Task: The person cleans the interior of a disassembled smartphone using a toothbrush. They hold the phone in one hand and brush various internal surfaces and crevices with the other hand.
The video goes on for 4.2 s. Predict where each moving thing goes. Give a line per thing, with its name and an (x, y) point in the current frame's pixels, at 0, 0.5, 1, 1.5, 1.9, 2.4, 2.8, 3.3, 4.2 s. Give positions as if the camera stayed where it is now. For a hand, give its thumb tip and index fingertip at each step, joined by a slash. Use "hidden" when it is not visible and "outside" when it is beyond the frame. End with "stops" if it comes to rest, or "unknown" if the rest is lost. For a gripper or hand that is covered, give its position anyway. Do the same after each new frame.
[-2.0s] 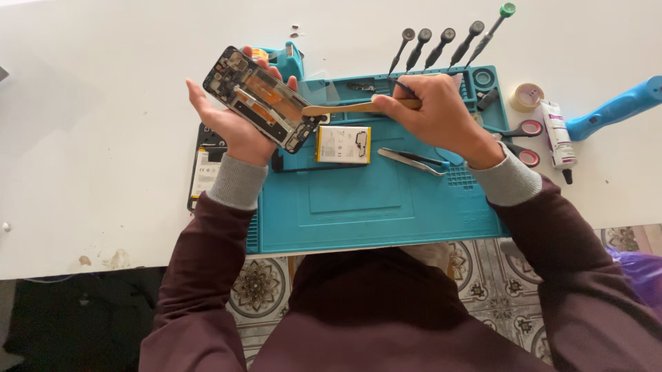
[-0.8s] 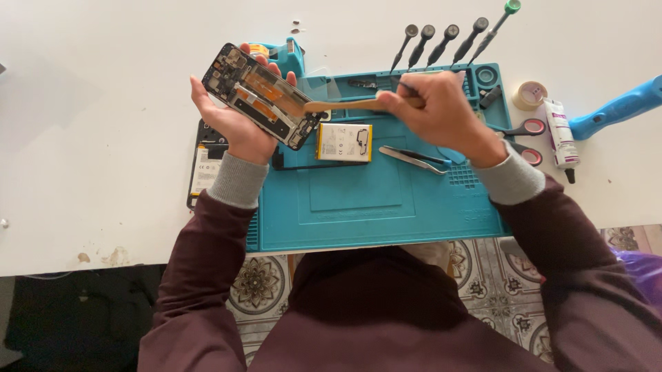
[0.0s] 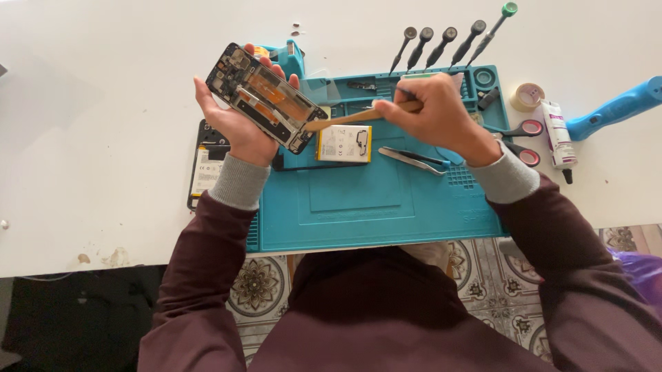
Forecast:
disassembled smartphone frame: (266, 97) (189, 90) (177, 90) (171, 92) (226, 99) (226, 118) (172, 131) (173, 145) (200, 136)
wooden toothbrush: (363, 116) (319, 113) (299, 116) (307, 86) (324, 98) (298, 74) (232, 81) (230, 82) (249, 87)
left hand: (195, 84)/(247, 51) (82, 69)/(155, 22) (65, 69)/(142, 24) (53, 72)/(139, 25) (138, 71)/(212, 39) (139, 55)/(243, 51) (20, 17)/(222, 43) (15, 18)/(225, 51) (73, 25)/(259, 48)
right hand: (379, 106)/(404, 117) (339, 101)/(376, 115) (321, 102)/(358, 119) (329, 74)/(362, 95) (341, 88)/(373, 104) (321, 69)/(353, 90) (263, 71)/(325, 105) (265, 85)/(327, 113) (280, 83)/(342, 111)

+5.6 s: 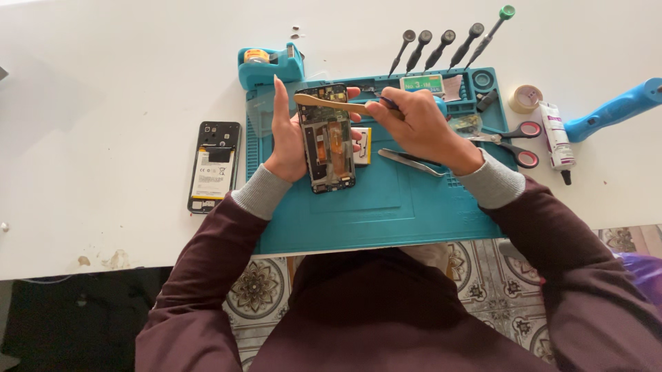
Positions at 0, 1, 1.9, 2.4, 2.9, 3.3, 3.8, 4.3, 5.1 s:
disassembled smartphone frame: (326, 137) (325, 143) (327, 142) (327, 143) (320, 141) (320, 133) (320, 133) (315, 130) (311, 130)
wooden toothbrush: (352, 107) (359, 98) (354, 106) (351, 111) (350, 107) (343, 111) (338, 119) (341, 116) (344, 110)
left hand: (274, 85)/(354, 91) (275, 92)/(351, 93) (278, 93)/(354, 94) (275, 92)/(353, 94) (267, 94)/(345, 94) (267, 87)/(344, 86) (262, 85)/(342, 81) (252, 86)/(331, 77) (248, 87)/(325, 78)
right hand: (370, 108)/(393, 121) (378, 97)/(392, 113) (375, 110)/(389, 122) (371, 114)/(385, 129) (371, 111)/(385, 125) (368, 115)/(386, 124) (365, 124)/(376, 132) (369, 121)/(381, 128) (368, 114)/(384, 129)

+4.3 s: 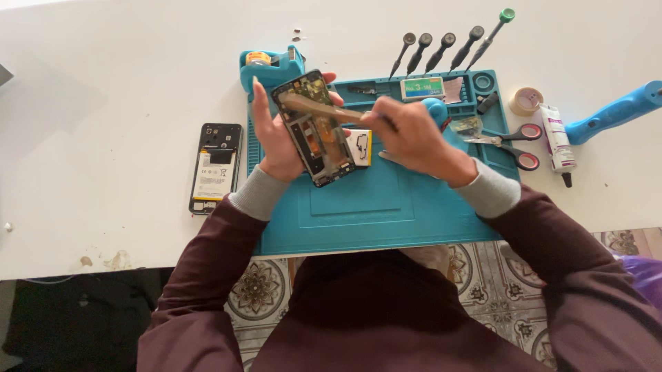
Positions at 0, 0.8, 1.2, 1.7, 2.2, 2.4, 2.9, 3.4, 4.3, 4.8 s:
disassembled smartphone frame: (314, 128) (310, 128) (313, 129) (313, 128) (317, 130) (321, 134) (328, 139) (331, 143) stops
wooden toothbrush: (339, 114) (342, 109) (330, 132) (333, 119) (336, 118) (343, 111) (349, 109) (353, 110) (355, 110) (359, 102)
left hand: (253, 86)/(329, 77) (249, 88)/(323, 78) (255, 83)/(328, 81) (259, 82)/(331, 76) (265, 83)/(338, 80) (266, 84)/(344, 83) (274, 85)/(352, 84) stops
right hand: (366, 119)/(378, 125) (365, 112)/(381, 126) (349, 134)/(365, 139) (353, 125)/(370, 134) (361, 124)/(372, 131) (363, 114)/(379, 127) (369, 112)/(384, 126) (374, 112)/(391, 126) (379, 111)/(396, 125) (383, 104)/(396, 119)

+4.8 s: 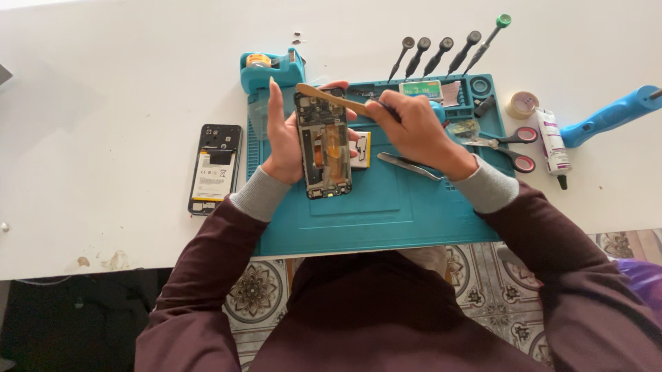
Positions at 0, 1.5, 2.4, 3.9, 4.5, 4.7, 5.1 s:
disassembled smartphone frame: (323, 143) (320, 137) (320, 136) (303, 124) (314, 134) (308, 130) (320, 138)
wooden toothbrush: (350, 104) (360, 89) (356, 96) (342, 109) stops
left hand: (270, 88)/(343, 84) (261, 86)/(331, 81) (265, 86)/(330, 69) (243, 87)/(293, 59) (265, 95)/(314, 72) (251, 91)/(302, 66) (268, 93)/(324, 76)
right hand: (371, 107)/(384, 121) (381, 92)/(394, 111) (375, 99)/(391, 116) (360, 112)/(378, 128) stops

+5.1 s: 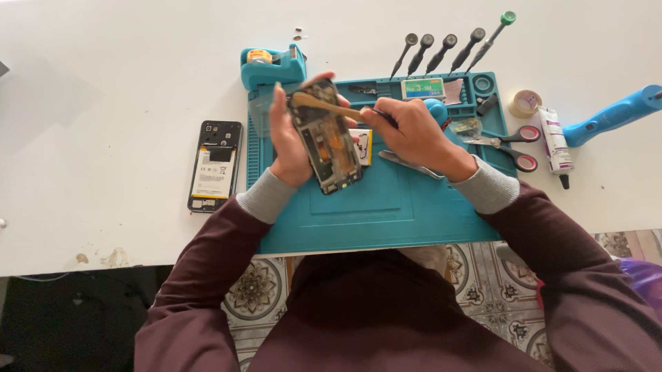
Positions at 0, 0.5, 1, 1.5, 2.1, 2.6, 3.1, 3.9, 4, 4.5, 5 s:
disassembled smartphone frame: (326, 136) (334, 145) (333, 139) (320, 130) (323, 125) (320, 125) (322, 126) (301, 113) (297, 110) (307, 120) (336, 131)
wooden toothbrush: (346, 112) (352, 107) (349, 112) (344, 117) (348, 122) (346, 132) (345, 119) (344, 131) (344, 133) (382, 145) (412, 155)
left hand: (274, 89)/(331, 73) (294, 94)/(352, 89) (289, 88)/(348, 81) (268, 85)/(325, 69) (263, 86)/(324, 65) (255, 85)/(317, 62) (265, 86)/(327, 69) (227, 90)/(286, 57) (222, 89)/(280, 57) (220, 99)/(283, 54) (247, 104)/(318, 60)
right hand: (364, 114)/(381, 127) (368, 109)/(384, 124) (366, 114)/(379, 126) (363, 117)/(376, 128) (367, 123)/(381, 132) (365, 130)/(382, 140) (362, 119)/(375, 127) (360, 132)/(373, 139) (361, 133)/(373, 141) (397, 140)/(422, 151) (430, 149)/(454, 156)

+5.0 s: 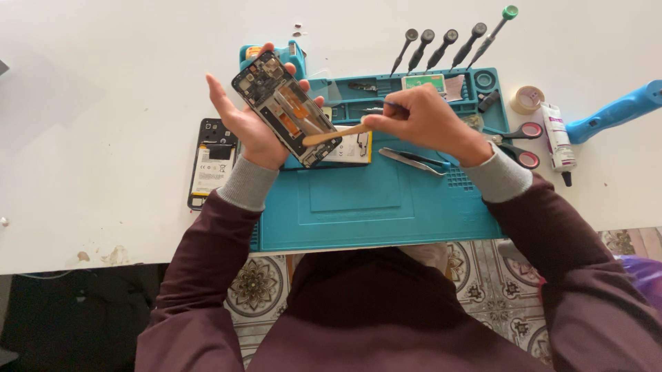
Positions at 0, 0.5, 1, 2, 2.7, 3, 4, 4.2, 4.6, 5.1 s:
disassembled smartphone frame: (287, 109) (292, 101) (317, 105) (295, 98) (297, 93) (281, 102) (371, 215) (395, 246) (310, 217) (291, 77)
wooden toothbrush: (355, 129) (363, 119) (384, 125) (370, 120) (371, 111) (386, 84) (380, 96) (380, 96) (383, 89) (374, 99)
left hand: (205, 84)/(267, 45) (218, 75)/(274, 39) (245, 79)/(300, 42) (223, 87)/(264, 45) (230, 75)/(272, 37) (285, 103)/(224, 62) unknown
right hand: (368, 124)/(392, 131) (380, 110)/(406, 113) (399, 121)/(424, 126) (386, 113)/(409, 129) (388, 100)/(416, 117) (412, 69)/(427, 101) (403, 80)/(425, 109) (402, 81)/(423, 110) (407, 75)/(424, 104) (394, 95)/(411, 112)

